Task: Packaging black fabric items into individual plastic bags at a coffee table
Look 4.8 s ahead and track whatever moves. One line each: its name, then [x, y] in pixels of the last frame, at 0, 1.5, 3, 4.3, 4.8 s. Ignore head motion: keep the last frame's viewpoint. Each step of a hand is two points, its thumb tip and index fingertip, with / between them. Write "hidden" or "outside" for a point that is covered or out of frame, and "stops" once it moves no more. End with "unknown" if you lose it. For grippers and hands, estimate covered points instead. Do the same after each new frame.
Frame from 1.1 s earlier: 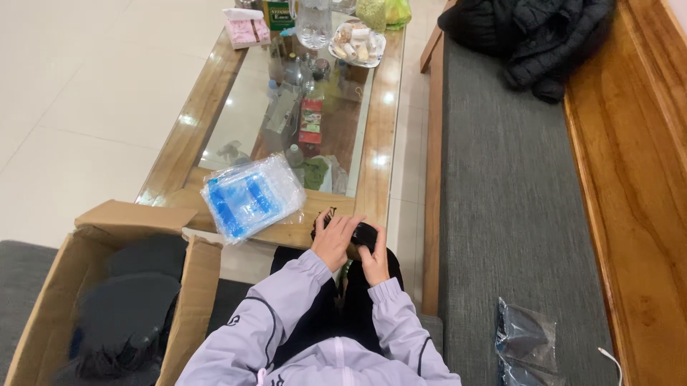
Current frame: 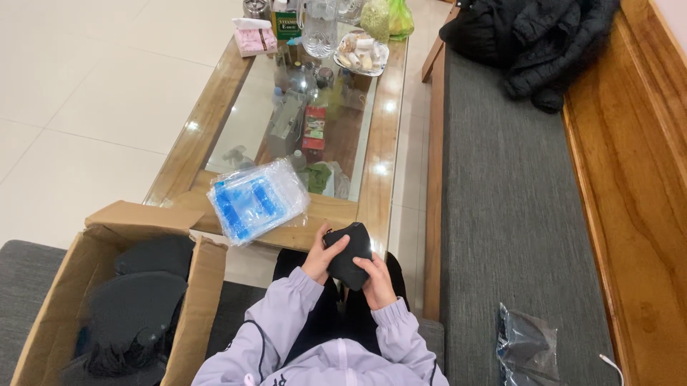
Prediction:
black fabric face masks: [349, 254] [359, 238] [355, 246] [346, 251] [343, 239]
clear plastic bag with blue print: hidden [261, 199] [311, 223] [335, 232] [344, 235]
left hand: [349, 239]/[327, 222] [289, 222]/[283, 203] [328, 236]/[327, 234] [335, 245]/[329, 232] [343, 252]/[339, 243]
right hand: [354, 256]/[355, 248] [358, 238]/[365, 235] [355, 249]/[365, 236] stops

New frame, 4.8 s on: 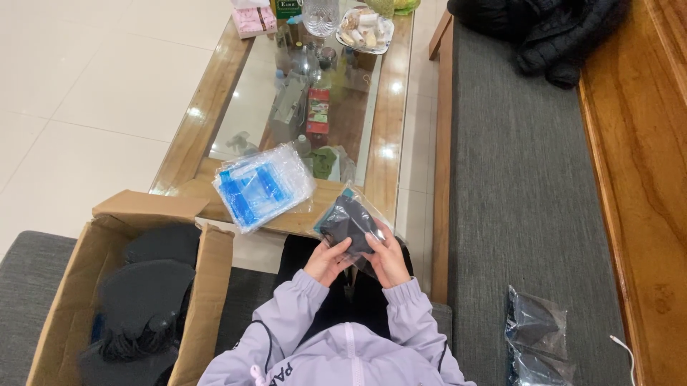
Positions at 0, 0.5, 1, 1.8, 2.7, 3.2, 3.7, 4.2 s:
black fabric face masks: [350, 225] [345, 250] [355, 228] [365, 225] [364, 225] [365, 226] [373, 223] [480, 290]
clear plastic bag with blue print: [351, 221] [344, 248] [354, 226] [365, 223] [366, 224] [366, 225] [373, 220] [486, 288]
left hand: [351, 239]/[347, 229] [337, 242]/[334, 229] [334, 230]/[317, 201] [353, 227]/[354, 202] [363, 231]/[368, 209] [362, 228]/[367, 209] [366, 230]/[363, 197] [346, 263]/[347, 255]
right hand: [367, 234]/[371, 219] [372, 234]/[371, 221] [362, 240]/[397, 203] [367, 232]/[385, 200] [363, 236]/[378, 213] [365, 234]/[378, 217] [377, 231]/[390, 218] [494, 292]/[512, 296]

